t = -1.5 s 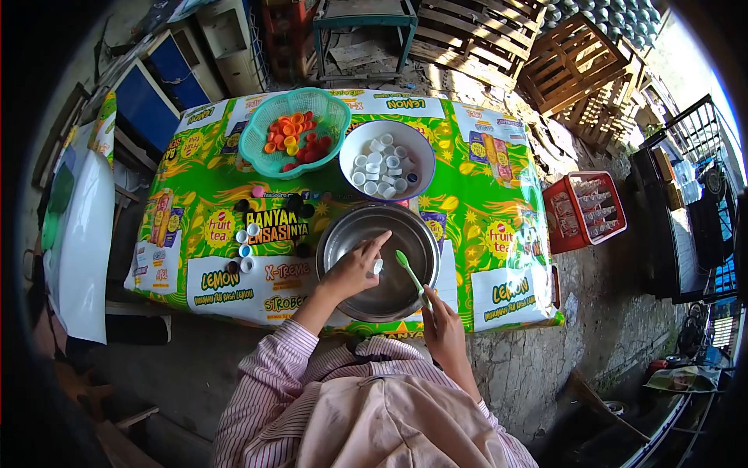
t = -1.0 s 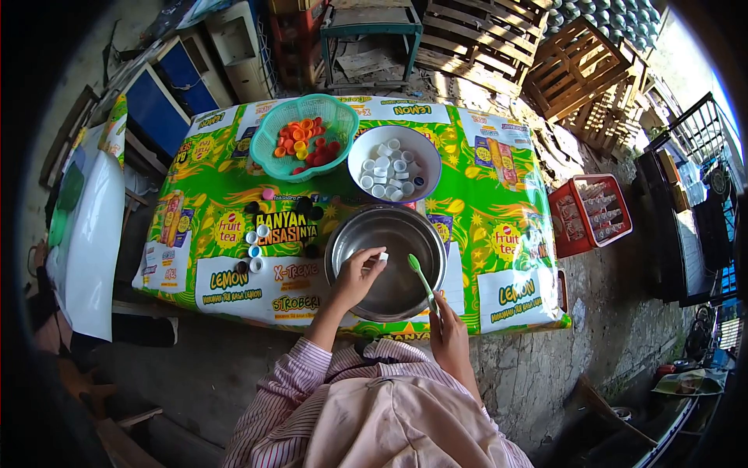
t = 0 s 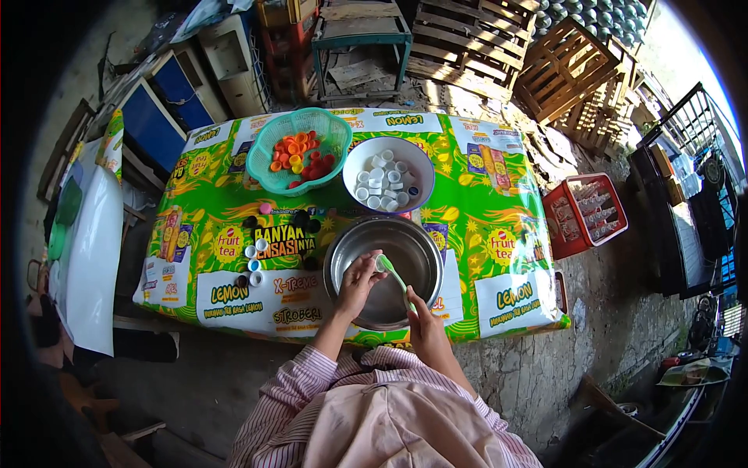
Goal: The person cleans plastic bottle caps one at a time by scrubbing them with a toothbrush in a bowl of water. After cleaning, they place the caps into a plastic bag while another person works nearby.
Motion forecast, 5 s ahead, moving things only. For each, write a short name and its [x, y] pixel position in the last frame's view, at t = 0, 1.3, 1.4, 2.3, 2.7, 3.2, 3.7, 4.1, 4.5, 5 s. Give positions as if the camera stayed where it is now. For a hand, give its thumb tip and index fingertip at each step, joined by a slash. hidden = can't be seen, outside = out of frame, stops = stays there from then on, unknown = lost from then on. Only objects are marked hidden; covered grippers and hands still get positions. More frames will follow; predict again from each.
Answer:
green toothbrush: [399, 281] [388, 295] [390, 303] [417, 283] [429, 276] [433, 275] [428, 283] [445, 279] [428, 281] [403, 281]
white bottle cap: [380, 264] [371, 289] [373, 298] [393, 264] [396, 265] [392, 276] [390, 281] [383, 189] hidden hidden
left hand: [367, 259]/[377, 251] [387, 273]/[363, 297] [390, 286]/[362, 304] [394, 266]/[390, 257] [399, 276]/[395, 254] [397, 284]/[390, 268] [396, 286]/[384, 273] [394, 196]/[382, 180] [289, 259]/[268, 252] [264, 288]/[257, 284]
right hand: [409, 316]/[411, 289] [434, 316]/[405, 296] [439, 316]/[409, 299] [434, 304]/[426, 314] [451, 300]/[447, 281] [453, 298]/[449, 277] [456, 303]/[446, 283] [466, 304]/[461, 284] [445, 306]/[443, 285] [421, 308]/[417, 285]

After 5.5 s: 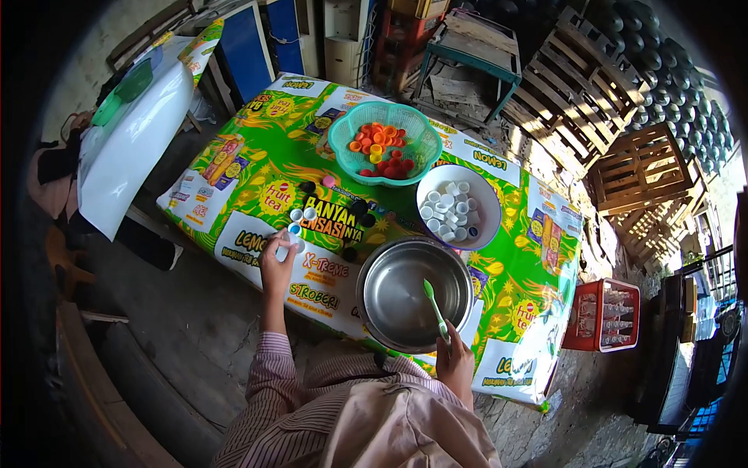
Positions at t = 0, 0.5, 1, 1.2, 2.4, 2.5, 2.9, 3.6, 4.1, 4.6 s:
green toothbrush: [437, 310] [472, 324] [480, 332] [478, 329] [440, 310] [444, 311] [457, 312] [450, 306] stops
translucent bottle cap: [282, 252] [426, 299] [421, 295] [416, 293] [430, 293] [431, 294] [434, 292] [429, 293] [431, 292] [425, 291]
left hand: [297, 247]/[288, 246] [421, 308]/[430, 286] [415, 304]/[423, 292] [411, 302]/[424, 283] [426, 303]/[418, 261] [425, 300]/[418, 260] [430, 301]/[426, 267] [424, 297]/[424, 288] [416, 284]/[426, 285] [409, 285]/[422, 284]
right hand: [440, 341]/[447, 321] [467, 352]/[477, 334] [475, 361]/[485, 343] [473, 359]/[483, 341] [446, 346]/[450, 322] [451, 344]/[456, 320] [456, 348]/[462, 323] [450, 343]/[458, 319] stops

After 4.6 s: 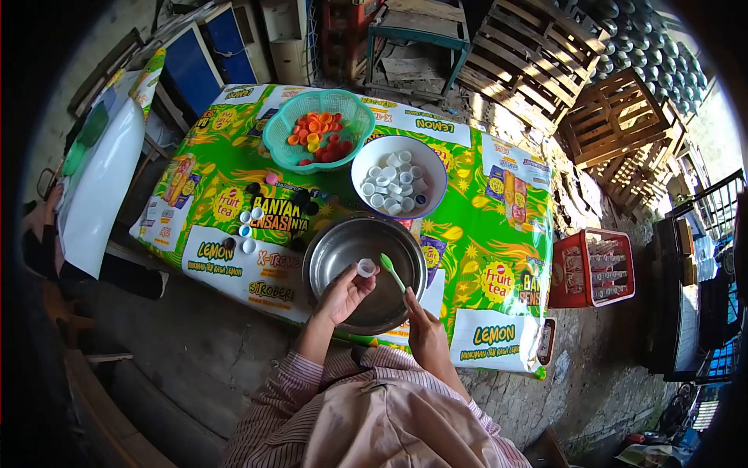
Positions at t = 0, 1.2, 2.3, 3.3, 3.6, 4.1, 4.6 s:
green toothbrush: [396, 278] [387, 279] [392, 272] [369, 254] [381, 266] [383, 266] [385, 250]
translucent bottle cap: [367, 268] [362, 261] [372, 271] [351, 286] [361, 295] [361, 296] [363, 286]
white plastic bag: hidden hidden [83, 219] [83, 219] [92, 219] [183, 170] [196, 185]
left hand: [353, 265]/[368, 261] [351, 260]/[367, 257] [359, 264]/[380, 271] [195, 233]/[152, 229] [88, 201]/[82, 236] [173, 170]/[171, 170] [253, 235]/[213, 197]
right hand: [409, 316]/[408, 290] [396, 318]/[399, 291] [400, 315]/[401, 288] [338, 282]/[350, 281] [349, 293]/[361, 292] [350, 291]/[361, 291] [348, 285]/[365, 278]

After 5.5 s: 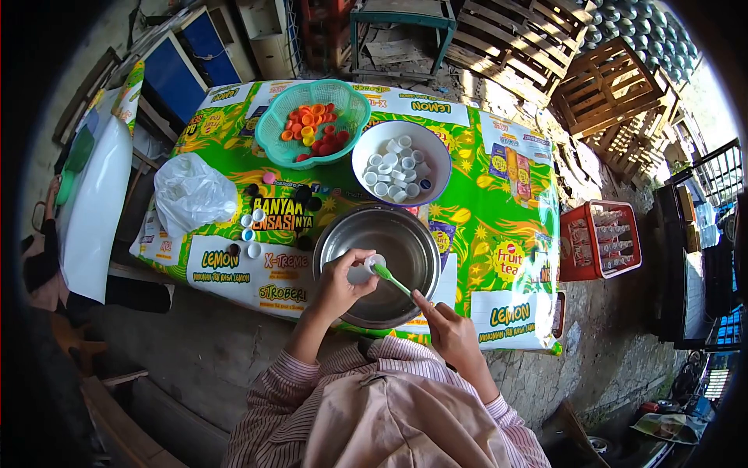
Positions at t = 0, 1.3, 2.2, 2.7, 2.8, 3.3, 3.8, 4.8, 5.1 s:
green toothbrush: [397, 284] [417, 284] [415, 280] [405, 278] [414, 276] [448, 286] [445, 284] [399, 280] [397, 283]
white bottle cap: [254, 249] [254, 249] [254, 249] [263, 247] [286, 245] [374, 276] [384, 277] [384, 264] [384, 264]
left hand: [376, 276]/[371, 253] [373, 286]/[371, 272] [271, 247]/[249, 238] [269, 256]/[258, 250] [292, 255]/[272, 239] [368, 287]/[380, 272] [385, 288]/[390, 269] [386, 277]/[365, 228] [384, 277]/[367, 224]
right hand: [430, 321]/[417, 290] [441, 317]/[437, 290] [423, 315]/[426, 292] [414, 313]/[416, 289] [422, 313]/[425, 290] [455, 322]/[459, 300] [453, 320]/[459, 298] [418, 317]/[411, 289] [422, 315]/[413, 289]

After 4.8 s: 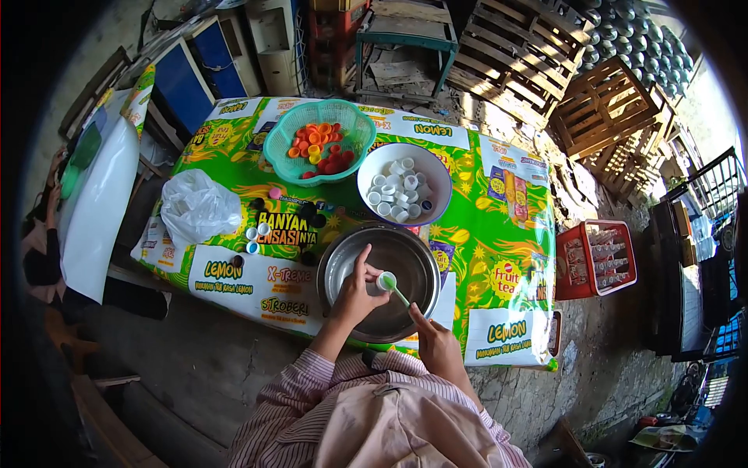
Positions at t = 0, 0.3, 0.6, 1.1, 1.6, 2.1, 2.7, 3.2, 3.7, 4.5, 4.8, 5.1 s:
green toothbrush: [401, 296] [399, 299] [395, 304] [399, 306] [407, 302] [417, 288] [415, 289] [399, 294] [395, 285] [407, 296] [393, 303] [402, 301]
white bottle cap: [386, 281] [386, 281] [383, 288] [378, 294] [384, 291] [381, 283] [389, 283] [381, 283] [378, 292] stops
left hand: [387, 293]/[369, 245] [386, 293]/[371, 242] [383, 301]/[370, 251] [387, 304]/[383, 284] [383, 292]/[385, 288] [367, 279]/[385, 280] [376, 282]/[389, 280] [368, 280]/[381, 278] [364, 278]/[380, 291] stops
right hand: [418, 331]/[412, 305] [422, 330]/[414, 304] [418, 337]/[408, 312] [419, 338]/[412, 315] [419, 335]/[418, 311] [425, 328]/[427, 302] [429, 325]/[428, 297] [415, 330]/[412, 302] [411, 328]/[407, 298] [421, 332]/[416, 307] [414, 333]/[408, 307] [418, 333]/[416, 308]

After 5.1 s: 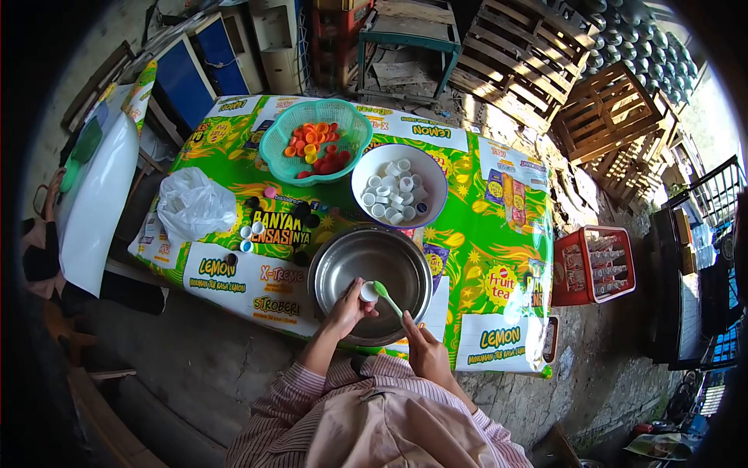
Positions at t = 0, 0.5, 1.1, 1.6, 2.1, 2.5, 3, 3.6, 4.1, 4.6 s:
green toothbrush: [393, 304] [410, 305] [410, 312] [402, 316] [372, 298] [383, 299] [425, 308] [424, 309] [395, 304] [402, 301]
white cap with blue liner: [247, 246] [247, 246] [247, 246] [247, 246] [245, 246] [250, 246] [367, 290] [378, 294] [375, 291] [371, 285]
left hand: [357, 278]/[371, 290] [372, 304]/[371, 272] [369, 313]/[365, 282] [405, 208]/[386, 172] [251, 252]/[233, 240] [256, 251]/[244, 240] [364, 297]/[371, 285] [376, 303]/[379, 287] [377, 299]/[356, 253] [371, 296]/[371, 265]
right hand: [408, 337]/[406, 312] [419, 342]/[421, 317] [419, 343]/[425, 318] [409, 346]/[411, 323] [383, 332]/[385, 307] [389, 332]/[393, 309] [429, 341]/[437, 318] [436, 342]/[442, 318] [415, 340]/[410, 316] [419, 337]/[415, 311]

